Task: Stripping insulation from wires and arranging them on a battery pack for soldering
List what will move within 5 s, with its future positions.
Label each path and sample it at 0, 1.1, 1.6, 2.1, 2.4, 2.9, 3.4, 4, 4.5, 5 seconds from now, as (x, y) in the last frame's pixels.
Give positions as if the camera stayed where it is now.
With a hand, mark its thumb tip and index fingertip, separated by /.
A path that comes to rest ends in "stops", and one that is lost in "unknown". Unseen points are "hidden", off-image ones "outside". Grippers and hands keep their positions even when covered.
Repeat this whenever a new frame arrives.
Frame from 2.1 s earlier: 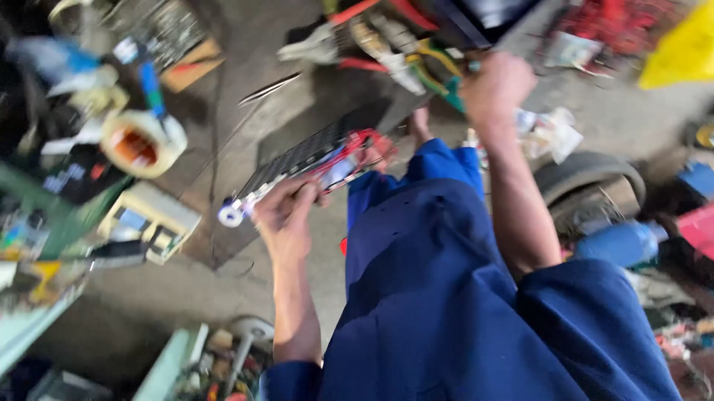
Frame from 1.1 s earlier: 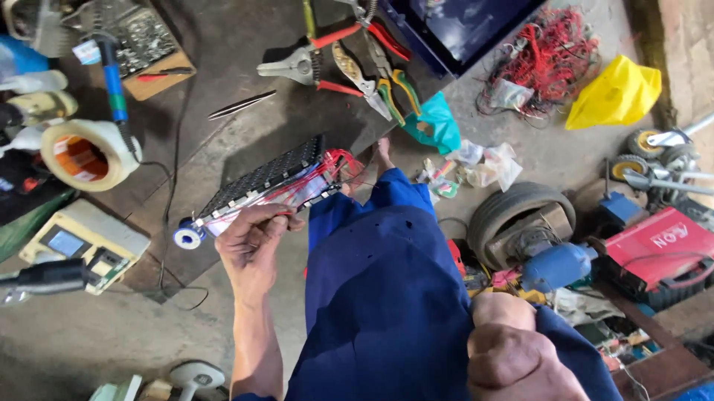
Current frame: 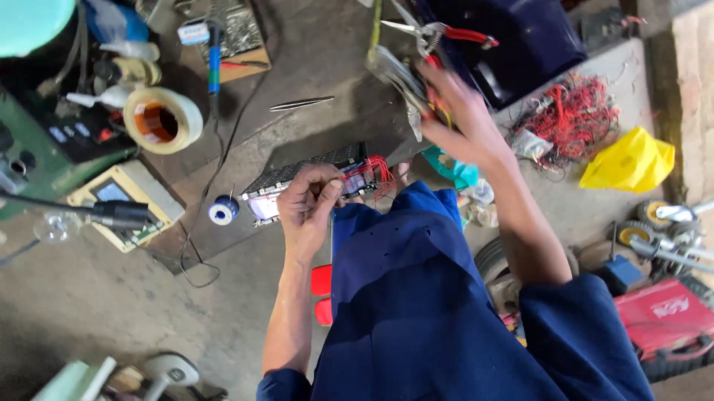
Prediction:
red-handled wire stripper: (406, 82) (419, 221) (419, 220) (413, 212) (419, 203) (432, 130) (389, 87) stops
thin red wire: (350, 174) (386, 197) (389, 201) (393, 194) (402, 187) (399, 201) (380, 201) (393, 169) (438, 147) (415, 148)
left hand: (337, 182)/(336, 182) (391, 203)/(378, 204) (396, 208)/(386, 206) (401, 202)/(395, 200) (409, 196)/(404, 196) (383, 210)/(388, 208) (415, 239)/(425, 232) (388, 171)/(380, 182) (441, 142)/(444, 131) (424, 144)/(415, 137)
right hand: (429, 121)/(419, 66) (419, 245)/(414, 217) (422, 242)/(419, 205) (418, 231)/(409, 209) (423, 221)/(417, 225) (438, 154)/(452, 120) (431, 118)/(444, 111) (431, 208)/(432, 212) (410, 169)/(414, 154) (384, 159)/(388, 148)

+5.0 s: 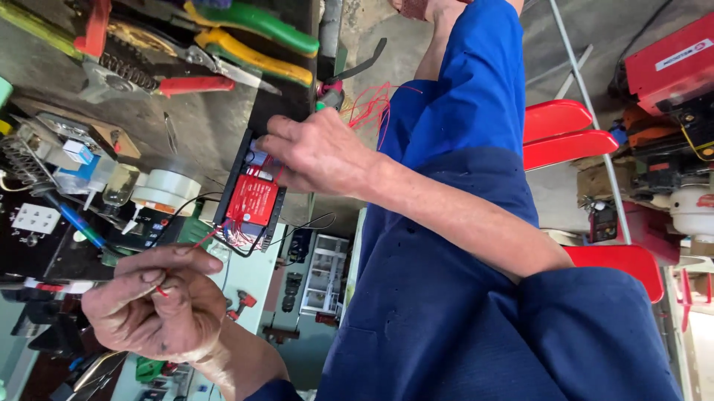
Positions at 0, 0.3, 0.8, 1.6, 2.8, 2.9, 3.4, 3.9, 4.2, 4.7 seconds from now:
thin red wire: (201, 243) (197, 212) (151, 263) (226, 318) (239, 316) (242, 312) (265, 311) (255, 326) (270, 306) (264, 314)
left hand: (166, 283)/(150, 279) (153, 310)/(139, 305) (128, 316)/(111, 320) (228, 330)/(231, 325) (255, 323)/(260, 326) (259, 318)/(263, 321) (264, 319)/(265, 325) (256, 321)/(261, 321) (267, 310)/(270, 315) (261, 306)/(264, 310)
right hand: (267, 165)/(263, 141) (268, 154)/(264, 139) (222, 299)/(223, 275) (230, 356)/(221, 360) (259, 343)/(262, 336) (262, 344)/(265, 330) (280, 309)/(291, 313) (263, 344)/(266, 330) (282, 303)/(285, 308) (265, 337)/(272, 318)

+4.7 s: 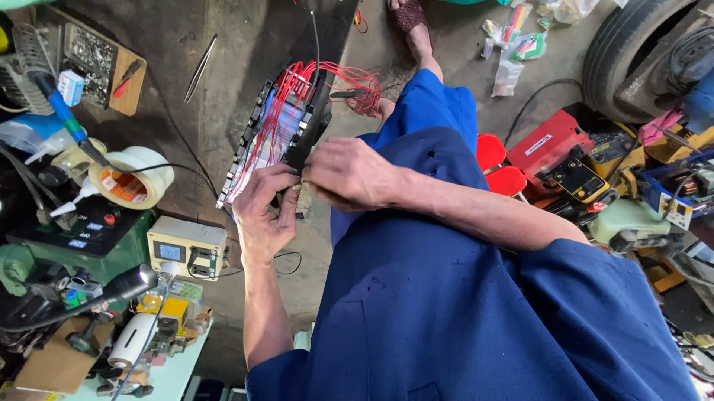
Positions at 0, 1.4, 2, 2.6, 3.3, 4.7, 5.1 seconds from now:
thin red wire: (301, 176) (278, 100) (284, 86) (281, 95) (283, 91) (296, 155) (300, 162)
thick black wire: (316, 40) hidden (325, 115) (339, 115) hidden hidden hidden
left hand: (293, 181)/(298, 182) (292, 126)/(271, 115) (279, 98)/(283, 92) (288, 122)/(274, 109) (305, 130)/(299, 106) (313, 221)/(285, 183) (319, 198)/(319, 204)
right hand: (309, 184)/(310, 182) (307, 101)/(321, 97) (312, 129)/(325, 119) (364, 123)/(391, 136) (377, 110)/(409, 122) (322, 203)/(321, 199) (328, 204)/(325, 202)

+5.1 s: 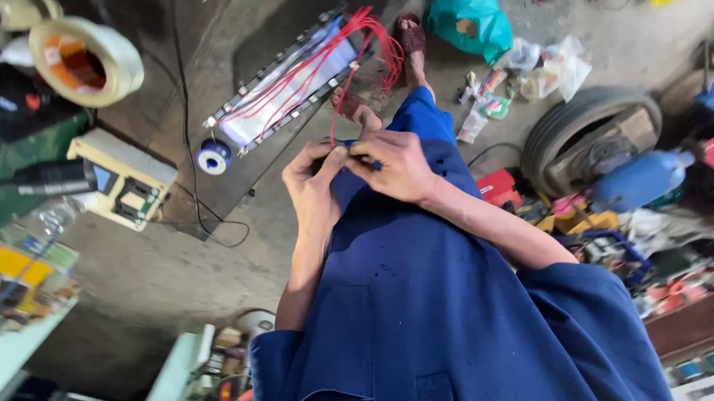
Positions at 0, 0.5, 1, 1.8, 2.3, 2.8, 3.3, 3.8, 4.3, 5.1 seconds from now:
thin red wire: (338, 102) (332, 109) (325, 101) (327, 102) (317, 104) (280, 100) (302, 106) (282, 100) (278, 104) (279, 110)
left hand: (342, 149)/(340, 154) (343, 146)/(343, 154) (334, 137)/(337, 147) (333, 132)/(337, 143) (335, 129)/(335, 142) (304, 131)/(308, 142) (320, 125)/(325, 127) (285, 115)/(296, 123) (279, 116)/(292, 122) (292, 124)/(294, 124)
right hand: (349, 157)/(351, 153) (348, 153)/(352, 155) (347, 155)/(346, 140) (336, 148)/(343, 147) (343, 143)/(342, 143) (301, 123)/(286, 126) (292, 111)/(298, 114) (272, 88)/(265, 86) (267, 94)/(263, 89) (266, 102)/(265, 99)

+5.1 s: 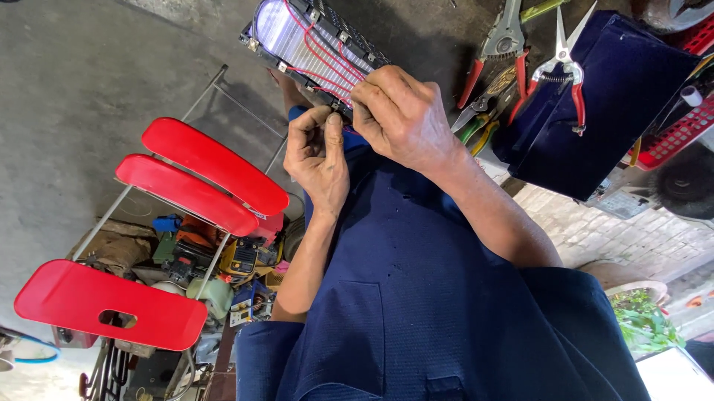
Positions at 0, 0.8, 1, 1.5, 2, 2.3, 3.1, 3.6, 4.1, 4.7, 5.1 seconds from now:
left hand: (333, 118)/(328, 115) (344, 113)/(345, 117) (350, 120)/(344, 116) (338, 121)/(347, 126) (346, 120)/(341, 124) (334, 114)/(331, 124) (329, 119)/(334, 117) (331, 115)/(332, 112) (331, 115)/(331, 110) (327, 117)/(331, 111) (330, 108)/(332, 110)
right hand: (353, 92)/(359, 92) (359, 103)/(363, 103) (358, 105)/(365, 104) (357, 106)/(364, 103) (356, 106)/(361, 102) (362, 94)/(363, 95) (356, 91)/(358, 89) (348, 94)/(351, 94) stops

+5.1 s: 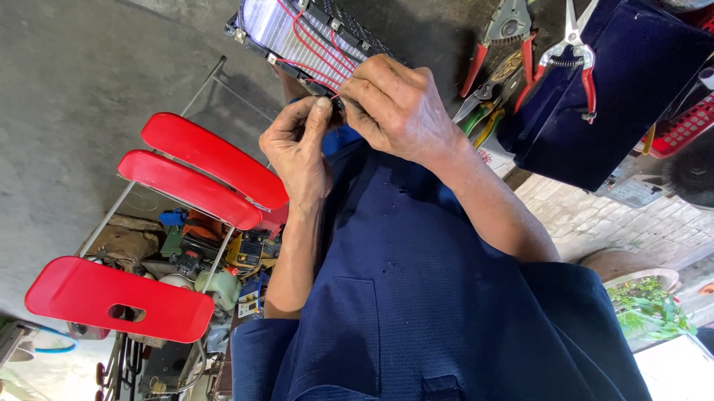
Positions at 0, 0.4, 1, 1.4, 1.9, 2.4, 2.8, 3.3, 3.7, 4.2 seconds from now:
thin red wire: (336, 97) (337, 96) (341, 100) (368, 114) (382, 125) (386, 112) (383, 110) (369, 96) (370, 108) (379, 110)
left hand: (323, 103)/(326, 105) (326, 97)/(328, 110) (324, 98)/(325, 111) (332, 100)/(333, 109) (334, 94)/(332, 112) (335, 95)/(332, 113) (337, 98)/(333, 115) (337, 101)/(333, 121) (334, 106)/(333, 122) (332, 125)/(337, 119)
right hand: (342, 91)/(344, 88) (347, 88)/(348, 88) (353, 99)/(347, 80) (371, 164)/(389, 141) (405, 159)/(406, 154) (431, 122)/(417, 122) (380, 129)/(406, 124) (402, 96)/(413, 106) (397, 112)/(399, 102) (380, 146)/(393, 137)

